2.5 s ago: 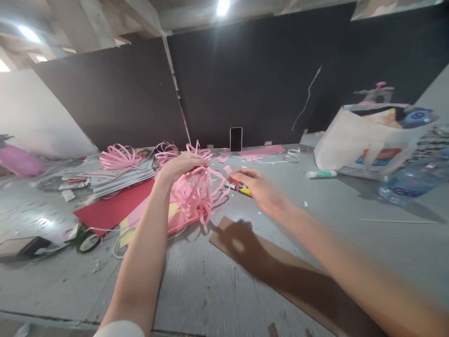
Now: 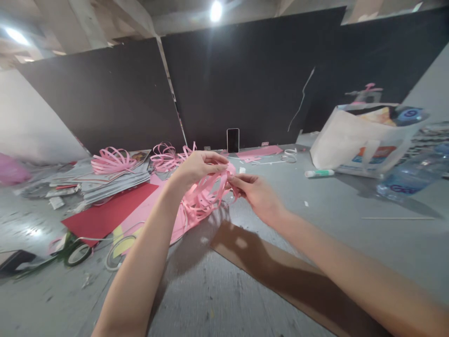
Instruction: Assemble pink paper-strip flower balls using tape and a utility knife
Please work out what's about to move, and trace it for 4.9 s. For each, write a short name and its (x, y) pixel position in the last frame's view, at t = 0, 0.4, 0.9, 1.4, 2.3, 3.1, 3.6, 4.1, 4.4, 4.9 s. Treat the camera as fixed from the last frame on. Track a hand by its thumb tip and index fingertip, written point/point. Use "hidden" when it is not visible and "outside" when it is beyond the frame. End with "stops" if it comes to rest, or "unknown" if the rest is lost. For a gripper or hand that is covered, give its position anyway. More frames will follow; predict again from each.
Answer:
pink paper-strip flower ball: (207, 192) (206, 194) (205, 195) (206, 195) (197, 192) (187, 184) (173, 181) (175, 178) (170, 177) (170, 183)
left hand: (227, 169)/(228, 165) (226, 169)/(226, 165) (228, 170)/(228, 165) (228, 170)/(228, 166) (216, 165)/(218, 162) (194, 159)/(194, 155) (174, 156)/(174, 149) (171, 149)/(172, 144) (160, 147)/(164, 141) (140, 145)/(143, 138)
right hand: (227, 176)/(227, 186) (227, 176)/(229, 187) (228, 176)/(230, 188) (229, 175)/(230, 187) (224, 179)/(220, 189) (221, 186)/(215, 190) (222, 190)/(216, 193) (210, 210)/(208, 208) (187, 217)/(193, 211) (182, 224)/(196, 221)

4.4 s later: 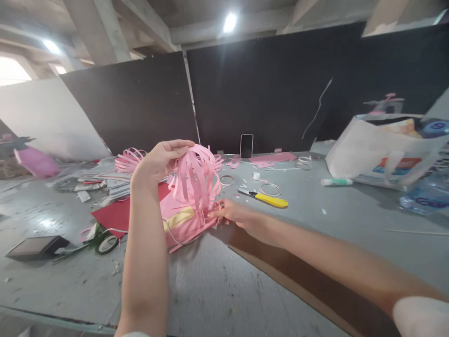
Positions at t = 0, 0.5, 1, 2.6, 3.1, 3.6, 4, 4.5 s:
pink paper-strip flower ball: (196, 178) (198, 183) (204, 160) (201, 188) (199, 190) (197, 191) stops
loose pink paper strips: hidden hidden (255, 200) (259, 209) stops
left hand: (191, 150)/(192, 145) (177, 148)/(178, 142) (164, 130)/(163, 126) (199, 164)/(198, 168) unknown
right hand: (208, 217)/(212, 211) (213, 221)/(221, 219) (255, 214)/(270, 211) (277, 203)/(279, 208) (254, 205)/(260, 208) (259, 203)/(260, 205) (268, 186)/(266, 185) (282, 180)/(279, 182)

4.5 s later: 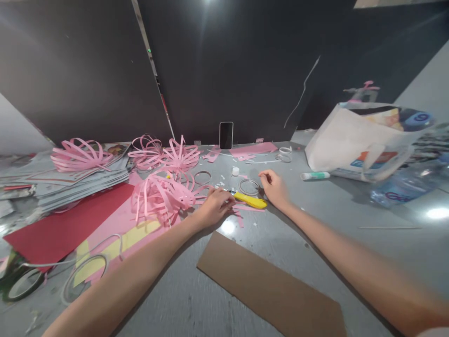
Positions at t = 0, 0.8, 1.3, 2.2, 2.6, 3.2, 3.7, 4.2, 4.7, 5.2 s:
thin white tape roll: (249, 186) (247, 185) (248, 181) (221, 188) stops
left hand: (235, 204)/(233, 206) (214, 184)/(219, 190) (214, 187)/(221, 181) (213, 184)/(216, 193) (212, 182)/(213, 196) (214, 182)/(215, 197) (214, 183)/(214, 197) (214, 183)/(214, 197) (213, 183)/(217, 188) (205, 179)/(212, 184)
right hand: (261, 176)/(258, 178) (243, 191)/(245, 193) (248, 187)/(248, 190) (219, 190)/(219, 184) (218, 192)/(219, 185) (218, 192)/(218, 186) (217, 193)/(218, 188) (218, 193)/(220, 190) (220, 191)/(220, 183) (221, 189)/(220, 182)

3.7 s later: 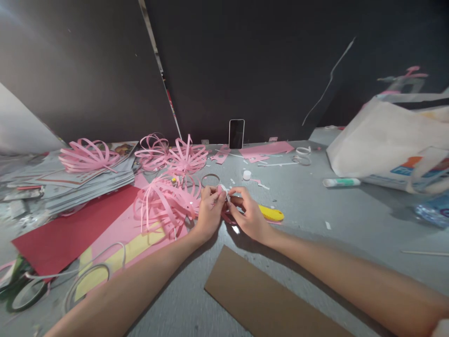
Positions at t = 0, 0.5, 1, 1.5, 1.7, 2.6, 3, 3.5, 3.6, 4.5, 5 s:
left hand: (224, 191)/(224, 206) (224, 191)/(224, 206) (223, 190)/(227, 196) (214, 187)/(222, 190) (217, 187)/(223, 187) (224, 192)/(228, 197) (226, 192)/(229, 197) (227, 194)/(231, 198) stops
right hand: (228, 203)/(229, 197) (228, 203)/(230, 199) (231, 201)/(231, 191) (232, 198)/(230, 189) (233, 198)/(228, 190) (232, 199)/(228, 188) (232, 199)/(228, 188) (231, 199)/(228, 188) (231, 199)/(229, 188) (232, 198)/(231, 191) (233, 197)/(232, 193)

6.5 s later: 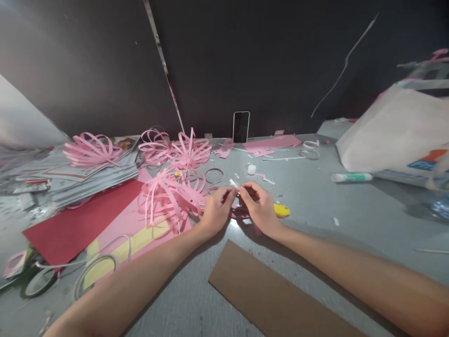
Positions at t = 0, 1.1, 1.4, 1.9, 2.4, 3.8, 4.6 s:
thin white tape roll: (237, 200) (239, 201) (241, 202) (253, 190) hidden hidden hidden
yellow utility knife: (279, 211) (279, 211) (279, 211) (279, 211) (259, 202) stops
left hand: (236, 191)/(238, 196) (239, 194)/(236, 210) (240, 197)/(237, 209) (234, 191)/(234, 204) (234, 190)/(231, 203) stops
right hand: (240, 188)/(239, 193) (241, 190)/(240, 197) (241, 190)/(239, 196) (249, 183)/(248, 178) (262, 207)/(266, 205) (275, 209)/(266, 206) (271, 208)/(261, 203)

